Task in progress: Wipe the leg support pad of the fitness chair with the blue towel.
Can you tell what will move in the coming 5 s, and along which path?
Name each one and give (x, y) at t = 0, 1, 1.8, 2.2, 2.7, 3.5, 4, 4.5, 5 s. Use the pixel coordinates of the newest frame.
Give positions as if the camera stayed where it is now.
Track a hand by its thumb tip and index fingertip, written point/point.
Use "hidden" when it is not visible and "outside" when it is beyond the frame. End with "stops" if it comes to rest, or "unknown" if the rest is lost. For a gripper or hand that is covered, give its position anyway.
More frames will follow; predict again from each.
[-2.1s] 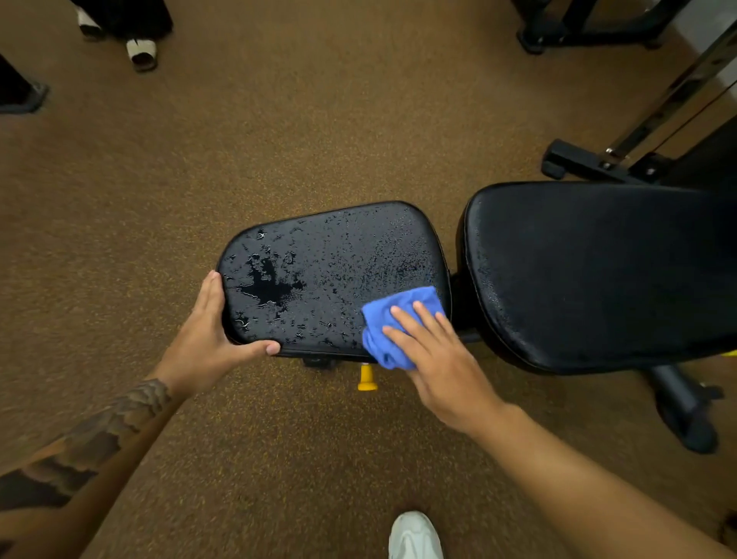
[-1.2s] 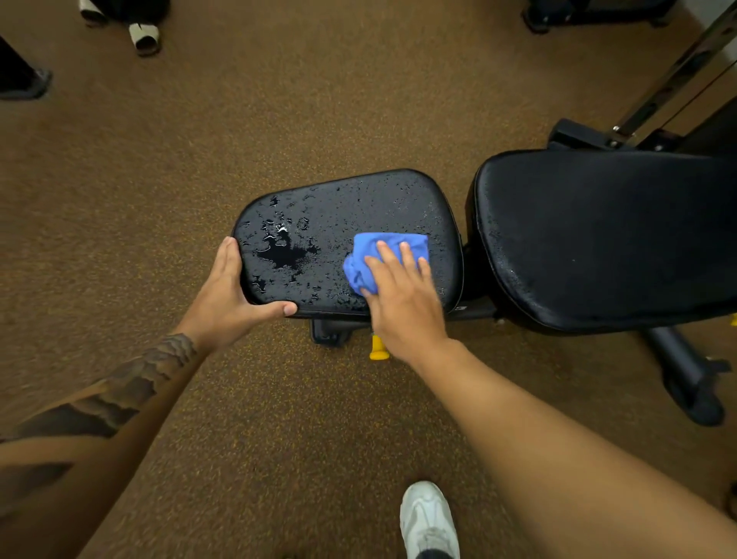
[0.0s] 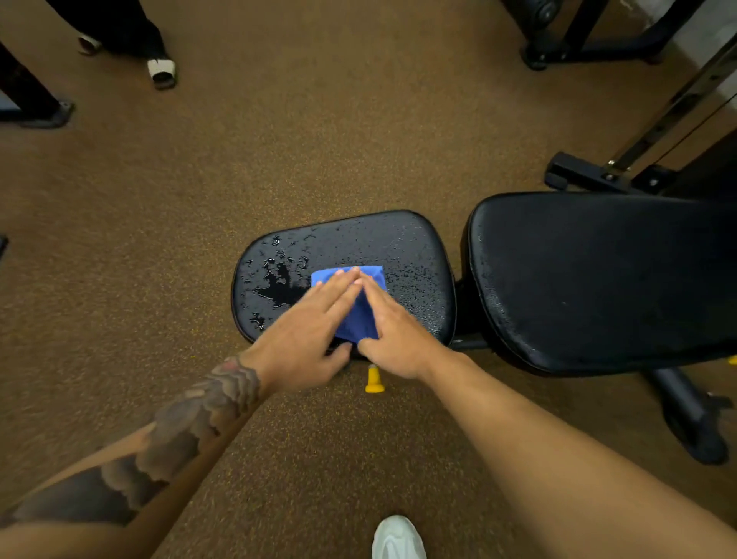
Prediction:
blue towel: (350, 302) (385, 236) (371, 228) (400, 248) (372, 268) (393, 263) (277, 291) (297, 251) (347, 294)
left hand: (348, 345)/(360, 279) (394, 259)/(404, 229) (380, 251)/(388, 222) (409, 270)/(419, 240) (382, 297)/(392, 265) (402, 285)/(412, 253) (289, 316)/(292, 277) (307, 273)/(313, 239) (355, 322)/(365, 285)
right hand: (361, 339)/(357, 276) (415, 332)/(453, 280) (409, 341)/(450, 282) (409, 340)/(443, 283) stops

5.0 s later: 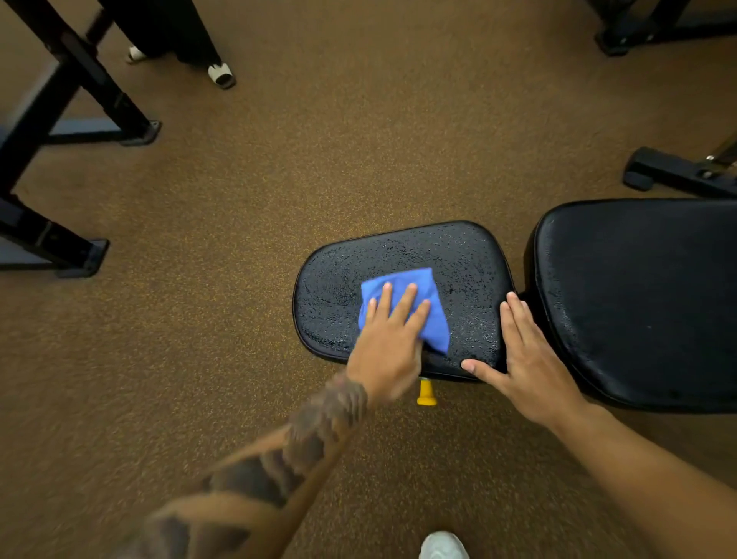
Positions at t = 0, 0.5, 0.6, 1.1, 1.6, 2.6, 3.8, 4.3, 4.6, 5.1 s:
blue towel: (403, 308) (337, 304) (383, 323) (341, 260) (424, 329) (404, 320) (400, 242) (368, 297) (335, 281) (396, 304)
left hand: (411, 336)/(422, 299) (347, 329)/(352, 290) (392, 350)/(405, 308) (351, 280)/(353, 248) (427, 359)/(434, 320) (325, 313)/(298, 280) (304, 296)/(302, 273) (287, 300)/(299, 284) (280, 295)/(297, 282) (290, 297)/(298, 284)
right hand: (465, 362)/(505, 300) (466, 363)/(504, 299) (464, 362)/(504, 301) (466, 363)/(505, 299) (467, 362)/(505, 303) (379, 362)/(374, 316) (376, 257)/(380, 232) (356, 329)/(354, 299) (310, 310)/(314, 279) (369, 324)/(377, 297)

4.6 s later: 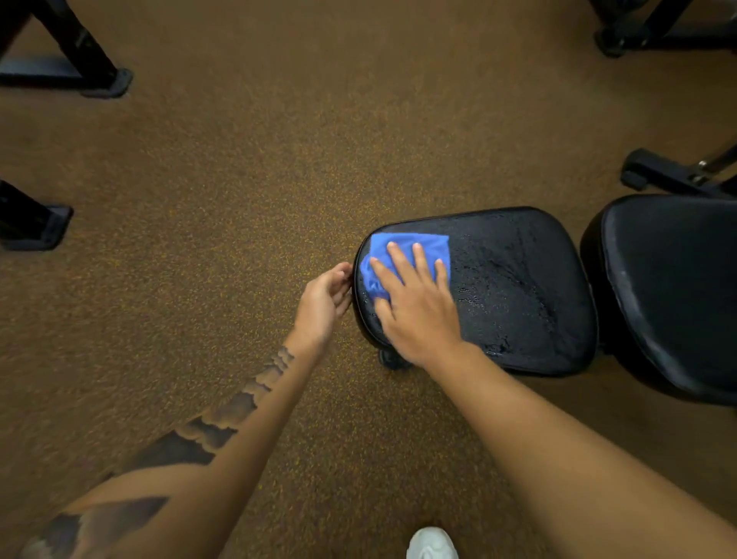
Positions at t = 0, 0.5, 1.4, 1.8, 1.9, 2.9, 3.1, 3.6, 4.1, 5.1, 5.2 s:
blue towel: (405, 266) (479, 294) (508, 264) (543, 328) (552, 298) (532, 259) (450, 245) (484, 327) (486, 262) (468, 321) (469, 327)
left hand: (339, 280)/(355, 266) (359, 283)/(353, 268) (358, 287)/(374, 265) (359, 284)/(358, 259) (357, 286)/(355, 260) (358, 287)/(364, 262) (360, 289)/(380, 270) (352, 283)/(351, 266) (357, 285)/(353, 266) (448, 356)/(459, 304) (433, 359)/(459, 318)
right hand: (379, 298)/(377, 263) (454, 316)/(450, 285) (486, 263)/(486, 235) (541, 326)/(519, 297) (545, 288)/(533, 261) (522, 254)/(517, 231) (440, 260)/(431, 227) (493, 346)/(467, 323) (473, 276)/(469, 247) (479, 361)/(481, 311) (492, 362)/(479, 324)

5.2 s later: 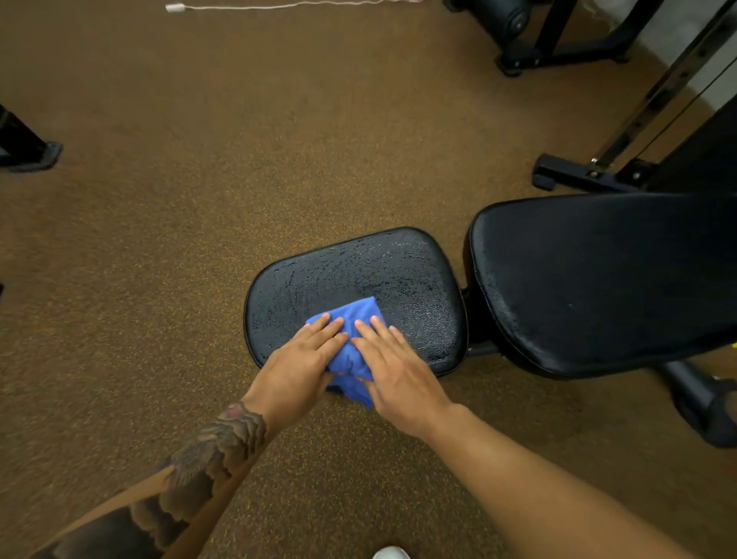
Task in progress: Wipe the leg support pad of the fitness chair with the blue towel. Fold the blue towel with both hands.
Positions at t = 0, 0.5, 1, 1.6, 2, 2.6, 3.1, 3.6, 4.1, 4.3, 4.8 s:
blue towel: (349, 345) (495, 371) hidden hidden hidden hidden outside outside outside outside outside
left hand: (324, 380)/(342, 337) (452, 374)/(493, 318) unknown
right hand: (364, 373)/(358, 340) (523, 404)/(504, 316) unknown

